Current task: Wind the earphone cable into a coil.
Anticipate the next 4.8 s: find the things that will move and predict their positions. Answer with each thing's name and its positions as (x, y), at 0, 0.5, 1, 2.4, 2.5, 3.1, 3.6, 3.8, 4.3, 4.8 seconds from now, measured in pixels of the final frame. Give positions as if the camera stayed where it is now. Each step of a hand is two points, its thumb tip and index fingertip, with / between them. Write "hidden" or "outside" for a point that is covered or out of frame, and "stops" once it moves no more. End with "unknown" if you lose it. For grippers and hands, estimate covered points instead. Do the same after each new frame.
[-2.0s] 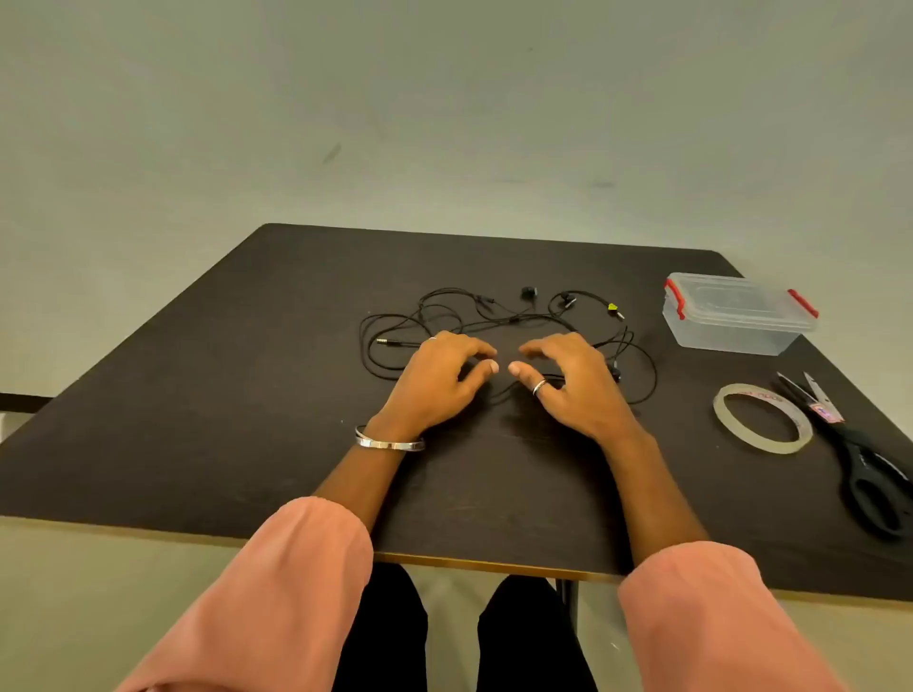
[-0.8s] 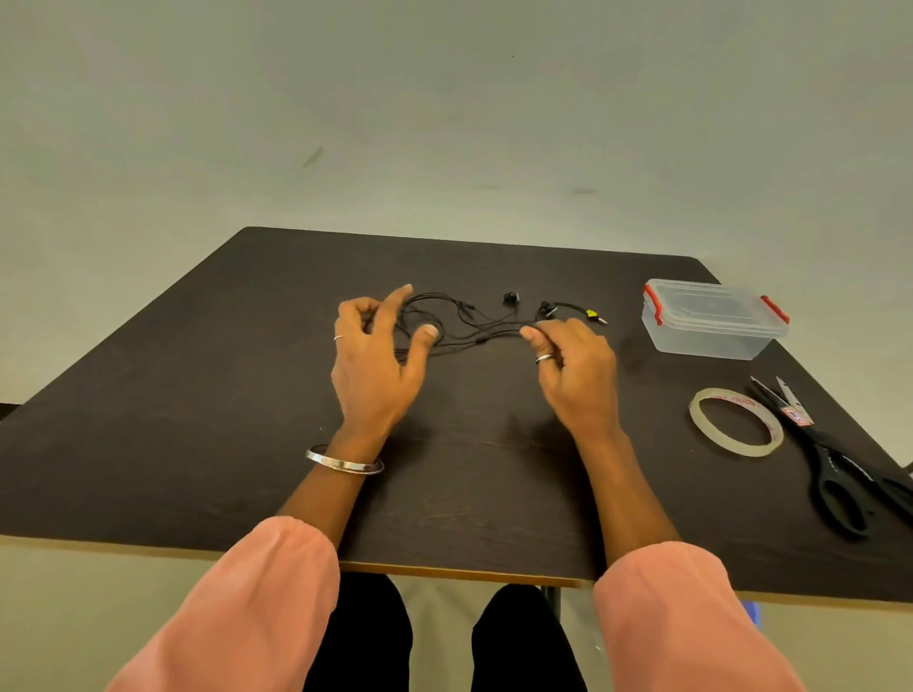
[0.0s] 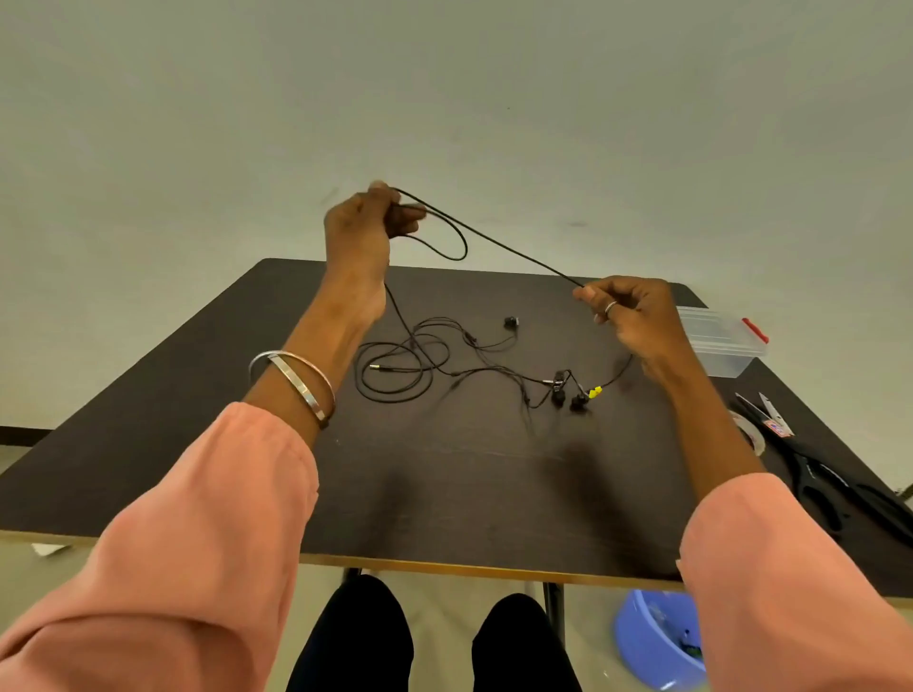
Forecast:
black earphones with yellow-tagged plug: (488, 238) (485, 227) (456, 275) (433, 198) (434, 187) (446, 145) (511, 265) (522, 322) (588, 293) (536, 383)
left hand: (384, 190)/(404, 203) (395, 127)/(413, 145) (437, 208)/(451, 202) (319, 105)/(355, 108) (314, 102)/(349, 101) (317, 92)/(351, 91) (462, 193)/(481, 210) (497, 216)/(513, 238) (432, 271)/(438, 298) (479, 306)/(484, 338)
right hand: (582, 291)/(576, 289) (625, 306)/(616, 311) (436, 357)/(438, 339) (568, 343)/(554, 341) (578, 319)/(563, 320) (620, 253)/(612, 247) (549, 331)/(548, 259) (505, 262)/(492, 255) (653, 305)/(626, 307) (504, 318)/(492, 321)

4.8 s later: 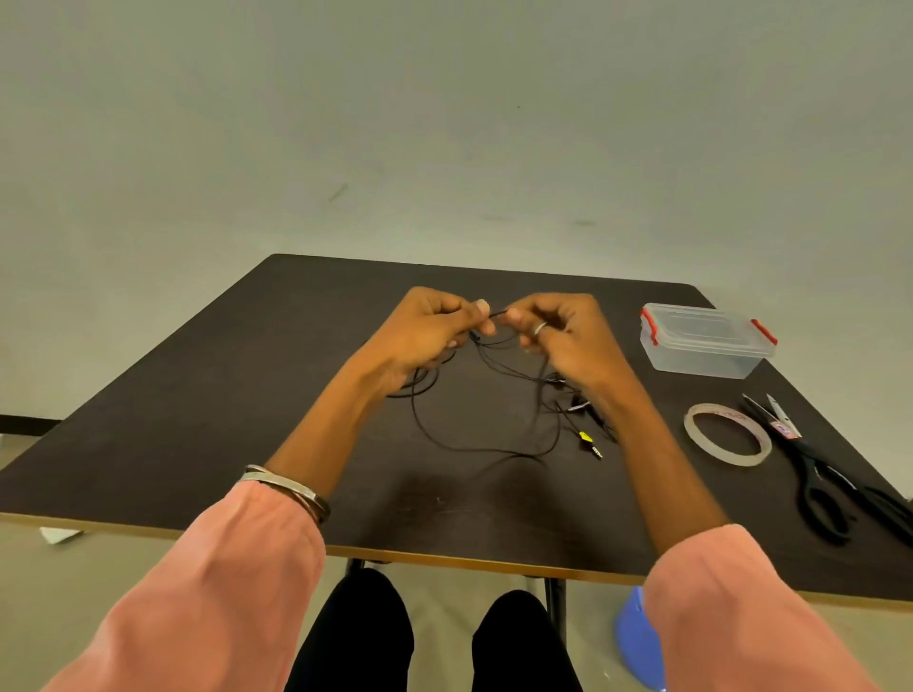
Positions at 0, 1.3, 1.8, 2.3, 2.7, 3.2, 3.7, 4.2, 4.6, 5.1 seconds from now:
black earphones with yellow-tagged plug: (542, 378) (563, 371) (589, 383) (572, 393) (572, 398) (587, 397) (600, 402) (567, 395) (571, 397) (590, 399)
left hand: (486, 300)/(491, 333) (465, 363)/(480, 389) (469, 366)/(492, 383) (439, 355)/(459, 341) (416, 350)/(429, 339) (462, 397)/(466, 353) (494, 425)/(515, 386) (431, 361)/(428, 327) (427, 366)/(434, 343) (464, 408)/(478, 352)
right hand: (511, 313)/(499, 316) (635, 311)/(622, 308) (503, 377)/(481, 366) (497, 405)/(485, 378) (473, 420)/(462, 399) (476, 390)/(480, 387) (503, 350)/(510, 360) (458, 415)/(453, 406) (464, 410)/(458, 403) (487, 380)/(495, 382)

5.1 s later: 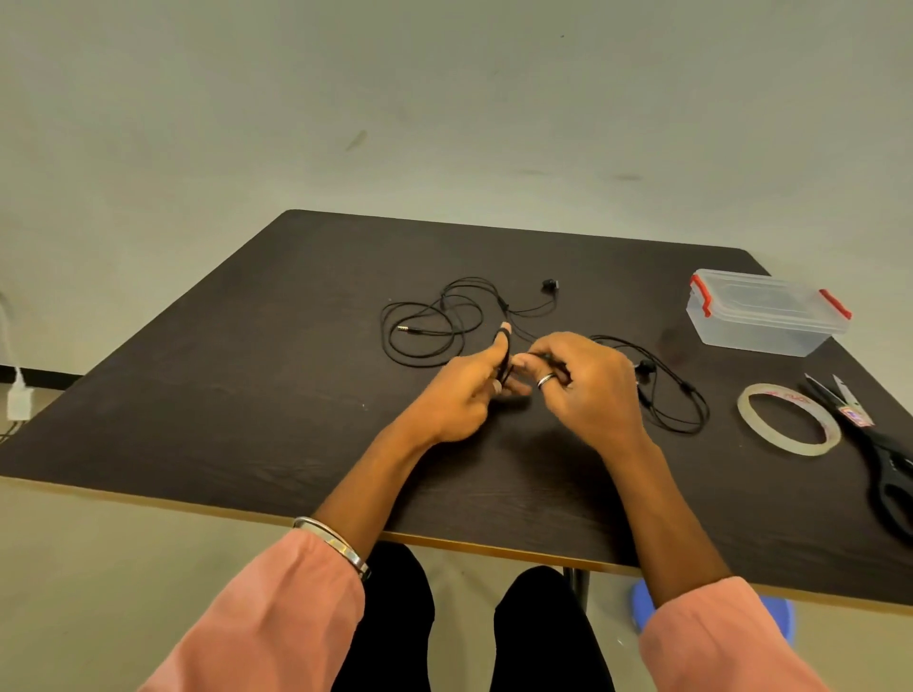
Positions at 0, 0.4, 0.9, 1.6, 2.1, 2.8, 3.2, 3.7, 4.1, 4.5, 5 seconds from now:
black earphones with yellow-tagged plug: (638, 377) (531, 352) (473, 372) (533, 367) (479, 323) (499, 366) (522, 365) (466, 333) (466, 336) (460, 338) (449, 343)
left hand: (493, 381)/(510, 321) (509, 365)/(542, 357) (449, 320)/(465, 302) (509, 380)/(536, 367) (453, 311)/(487, 302) (493, 358)/(518, 357) (510, 359)/(541, 363) (445, 317)/(475, 310) (444, 329)/(475, 317) (435, 317)/(468, 316) (440, 325)/(461, 316)
right hand: (521, 352)/(530, 354) (558, 321)/(554, 329) (484, 391)/(481, 385) (560, 325)/(558, 328) (515, 356)/(513, 361) (527, 348)/(523, 351) (554, 331)/(547, 334) (498, 376)/(493, 356) (570, 323)/(562, 322) (553, 341)/(549, 336) (478, 416)/(468, 383)

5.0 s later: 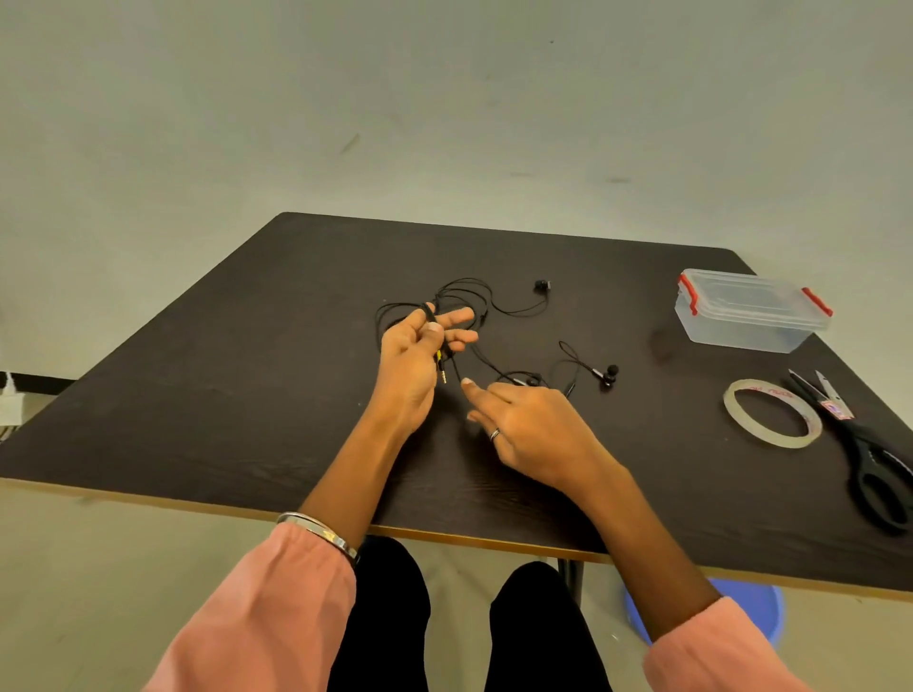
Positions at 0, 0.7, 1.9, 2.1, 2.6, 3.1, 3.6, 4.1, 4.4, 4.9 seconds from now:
black earphones with yellow-tagged plug: (444, 342) (518, 359) (470, 335) (485, 343) (458, 326) (506, 359) (524, 358) (496, 358) (512, 368) (524, 370)
left hand: (434, 325)/(455, 316) (512, 354)/(533, 367) (466, 305)/(486, 315) (480, 317)/(489, 330) (447, 301)/(451, 290) (505, 336)/(535, 346) (502, 315)/(538, 335) (486, 316)/(507, 335) (507, 324)/(522, 351) (511, 327)/(521, 353)
right hand: (472, 413)/(463, 382) (531, 327)/(532, 296) (492, 348)/(486, 349) (509, 347)/(506, 352) (500, 383)/(495, 391) (542, 322)/(521, 312) (536, 316)/(529, 302) (522, 352)/(505, 345) (508, 361)/(507, 359) (527, 366)/(534, 341)

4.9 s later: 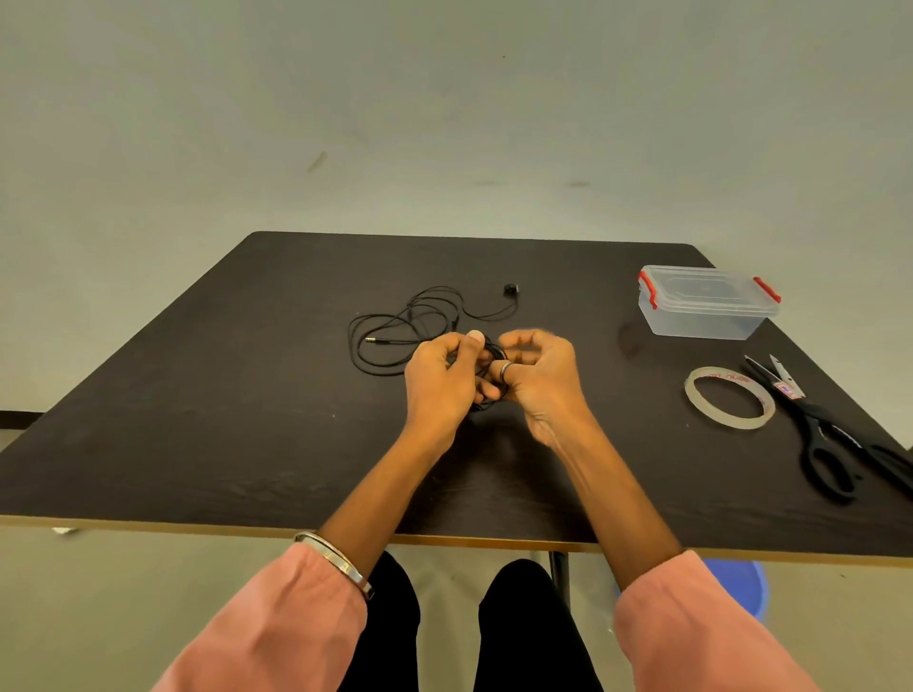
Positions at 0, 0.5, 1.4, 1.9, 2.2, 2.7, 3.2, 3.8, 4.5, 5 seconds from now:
black earphones with yellow-tagged plug: (488, 372) (486, 383) (488, 370) (490, 371) (507, 370) (600, 364) (596, 374) (561, 383) stops
plain black earphones: (414, 322) (414, 322) (414, 322) (414, 322) (414, 322) (414, 322) (414, 322) (414, 322) (414, 319) (398, 300)
left hand: (475, 332)/(487, 356) (483, 340)/(495, 360) (470, 331)/(486, 345) (481, 321)/(493, 348) (491, 321)/(506, 347) (577, 345)/(577, 353) (565, 351)/(566, 350) (435, 349)/(466, 338) (390, 346)/(384, 359) (383, 288)/(384, 280)
right hand: (494, 368)/(499, 344) (489, 372)/(504, 342) (502, 352)/(489, 346) (515, 357)/(511, 337) (522, 368)/(519, 340) (618, 351)/(610, 346) (623, 358)/(612, 350) (477, 377)/(489, 350) (465, 356)/(461, 350) (408, 323)/(405, 332)

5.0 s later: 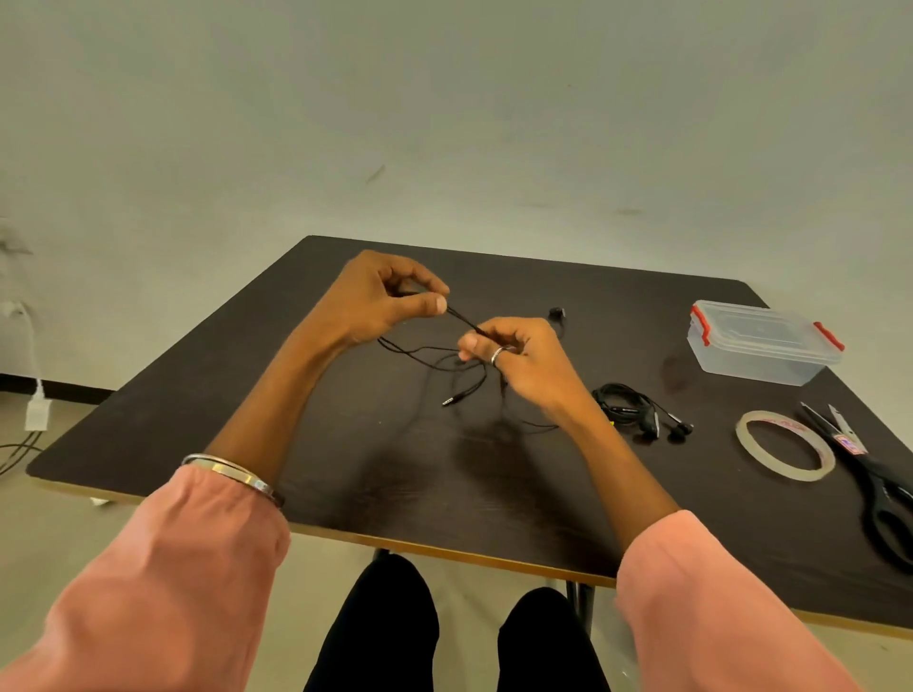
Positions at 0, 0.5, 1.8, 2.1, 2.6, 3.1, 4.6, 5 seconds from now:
plain black earphones: (459, 317) (445, 293) (403, 155) (386, 117) (514, 218) (530, 242) (489, 406) (502, 393)
left hand: (446, 303)/(447, 295) (393, 258)/(392, 263) (326, 97)/(361, 113) (310, 45)/(354, 56) (475, 185)/(495, 212) (476, 246)/(477, 279) (446, 284)/(448, 317) (414, 297)/(416, 333)
right hand: (465, 339)/(460, 347) (497, 323)/(495, 315) (521, 282)/(502, 280) (521, 343)/(503, 344) (490, 258)/(530, 169) (582, 243)/(565, 248) (434, 329)/(437, 281) (551, 252)/(541, 261)

